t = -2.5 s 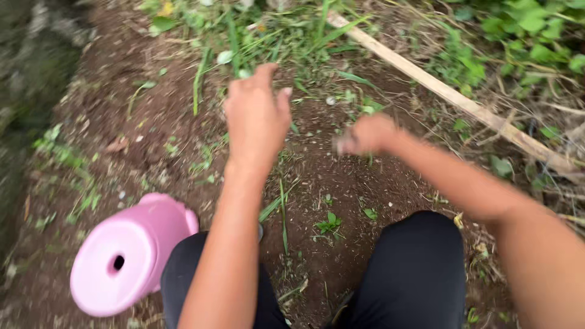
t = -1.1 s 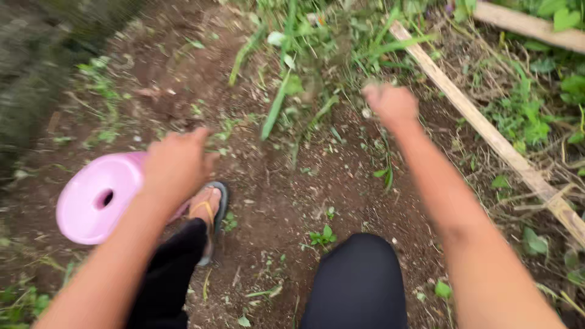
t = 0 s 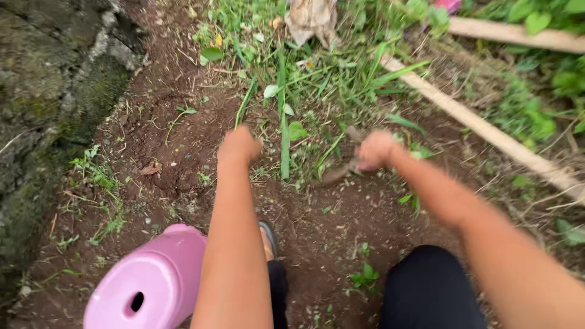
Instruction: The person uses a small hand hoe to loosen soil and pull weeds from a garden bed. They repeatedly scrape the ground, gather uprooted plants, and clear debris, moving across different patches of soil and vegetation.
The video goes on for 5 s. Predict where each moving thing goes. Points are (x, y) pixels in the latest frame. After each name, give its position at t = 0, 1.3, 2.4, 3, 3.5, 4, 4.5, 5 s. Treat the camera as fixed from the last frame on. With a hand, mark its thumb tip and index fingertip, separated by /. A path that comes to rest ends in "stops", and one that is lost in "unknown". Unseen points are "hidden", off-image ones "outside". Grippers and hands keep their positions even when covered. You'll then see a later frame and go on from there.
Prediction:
small metal hand hoe with dark handle: (340, 172) (338, 150) (386, 156) outside outside outside (283, 105) (340, 46)
bunch of cut green weeds and grass: (306, 87) (306, 87) (348, 92) outside (307, 8) (307, 8) (307, 8) (319, 1)
left hand: (260, 139)/(248, 131) (335, 46)/(333, 29) (377, 31)/(379, 8) outside (374, 12)/outside outside outside (235, 12)/(220, 0)
right hand: (353, 167)/(372, 156) (317, 144)/(322, 147) (360, 169)/(380, 170) (334, 25)/(342, 23) (465, 12)/(472, 12) outside (310, 101)/(321, 96) (343, 25)/(353, 19)

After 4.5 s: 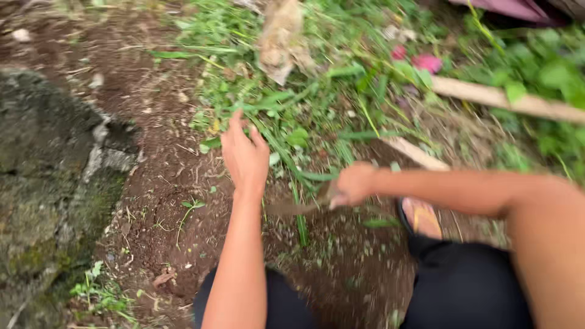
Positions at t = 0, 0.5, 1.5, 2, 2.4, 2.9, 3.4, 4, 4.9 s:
small metal hand hoe with dark handle: (306, 207) (354, 145) (448, 23) (367, 145) (366, 99) (365, 34) (351, 172) (345, 96) (314, 104)
crumpled tan paper scrap: (282, 38) (282, 38) (282, 38) (282, 38) outside outside stops
bunch of cut green weeds and grass: (311, 110) (319, 90) outside (378, 10) (374, 4) (384, 18) stops
left hand: (254, 132)/(239, 112) (257, 143)/(240, 132) (335, 134)/(323, 132) (324, 131)/(311, 123) (318, 135)/(302, 128) (328, 135)/(314, 129) (313, 139)/(296, 134) (256, 187)/(239, 184) (256, 192)/(242, 189)
right hand: (335, 205)/(340, 191) (346, 111)/(353, 101) (471, 14)/(481, 8) (389, 130)/(385, 121) outside (376, 28)/(389, 39) (369, 155)/(363, 143) (358, 103)/(355, 104) (324, 120)/(325, 119)

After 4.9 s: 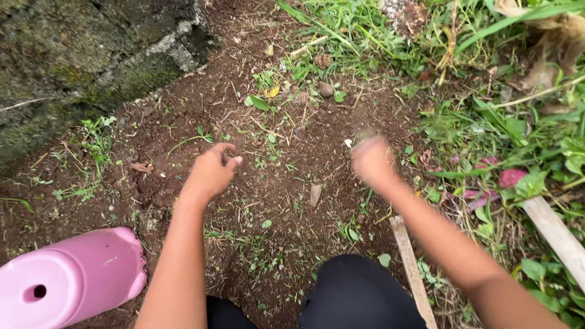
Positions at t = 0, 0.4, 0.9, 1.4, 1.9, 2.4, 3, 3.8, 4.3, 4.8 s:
small metal hand hoe with dark handle: (364, 137) (252, 136) (419, 42) (343, 21) (269, 70) (174, 137) outside outside outside outside
pink plastic stool: (69, 279) (69, 279) (69, 279) (69, 279) (69, 279) (69, 279) (64, 281) outside stops
left hand: (238, 161)/(232, 150) (245, 159)/(238, 145) (235, 157)/(229, 143) (248, 154)/(239, 140) (138, 165)/(126, 171) (87, 287)/(85, 280) (77, 249)/(60, 259) outside outside outside
right hand: (360, 158)/(362, 158) (280, 137)/(272, 136) (421, 44)/(417, 58) (352, 38)/(336, 51) (274, 80)/(276, 85) (186, 144)/(187, 140) outside outside outside outside

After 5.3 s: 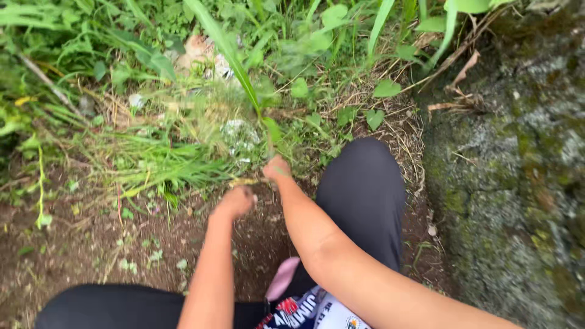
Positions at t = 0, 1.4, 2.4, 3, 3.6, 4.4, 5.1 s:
small metal hand hoe with dark handle: (271, 148) (310, 175) (326, 181) (294, 165) (287, 187) (261, 180) (268, 154)
left hand: (255, 199)/(250, 196) (250, 159)/(252, 146) (247, 153)/(242, 144) (227, 153)/(227, 143) (227, 153)/(226, 142) (212, 148)/(212, 138) (171, 135)/(171, 122)
right hand: (267, 167)/(279, 156) (303, 194)/(312, 185) (313, 205)/(316, 208) (283, 187)/(293, 186) (290, 211)/(297, 213) (276, 202)/(281, 199) (248, 182)/(253, 187)

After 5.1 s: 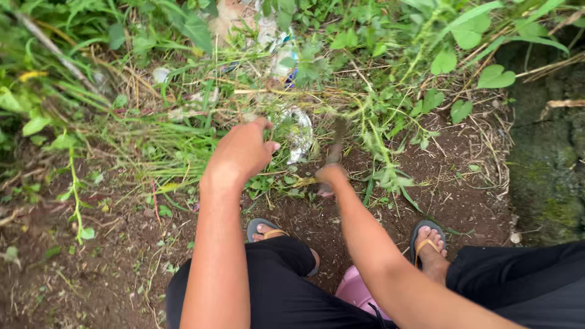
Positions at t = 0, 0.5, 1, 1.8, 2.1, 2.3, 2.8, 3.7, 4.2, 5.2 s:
small metal hand hoe with dark handle: (335, 151) (290, 165) (305, 169) (290, 194) (297, 198) (366, 179) (460, 132) (446, 136) (401, 124) (465, 132)
crumpled silver foil wrapper: (297, 133) (282, 133) (227, 140) stops
left hand: (275, 146)/(267, 127) (271, 150)/(262, 134) (249, 154)/(241, 133) (265, 158)/(257, 142) (287, 156)/(278, 146) (312, 145)/(305, 143) (383, 131)/(368, 131) (368, 137)/(364, 131) (381, 123)/(380, 113) (385, 118)/(383, 106)
right hand: (311, 184)/(316, 189) (279, 189)/(286, 190) (277, 197)/(286, 200) (282, 224)/(290, 216) (310, 228)/(312, 206) (364, 204)/(377, 189) (436, 156)/(434, 157) (410, 142)/(411, 146) (395, 137)/(396, 141) (452, 152)/(458, 151)

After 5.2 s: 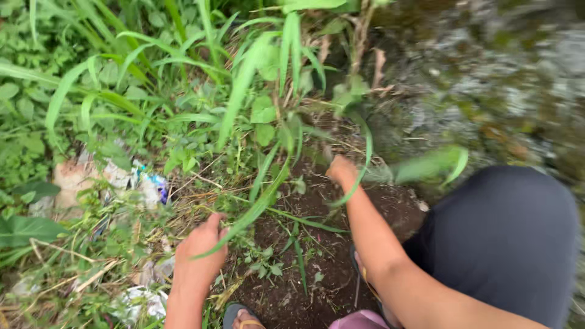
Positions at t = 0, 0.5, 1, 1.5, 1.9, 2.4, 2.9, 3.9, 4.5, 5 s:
small metal hand hoe with dark handle: (329, 153) (360, 114) (466, 63) (377, 145) (389, 153) (395, 50) (389, 59) (335, 125) (320, 154) (288, 190)
left hand: (225, 228)/(220, 215) (214, 245)/(208, 231) (280, 218)/(274, 201) (268, 194)/(263, 180) (271, 188)/(266, 174) (273, 186)/(269, 173) (271, 193)/(267, 178) (249, 219)/(242, 207) (219, 231)/(213, 217) (221, 220)/(217, 209)
right hand: (331, 174)/(336, 168) (389, 135)/(391, 122) (468, 111)/(494, 87) (378, 176)/(393, 164) (396, 184)/(403, 174) (371, 88)/(388, 83) (385, 105)/(398, 93) (314, 152)/(316, 153) (323, 181)/(322, 175) (299, 207)/(292, 192)

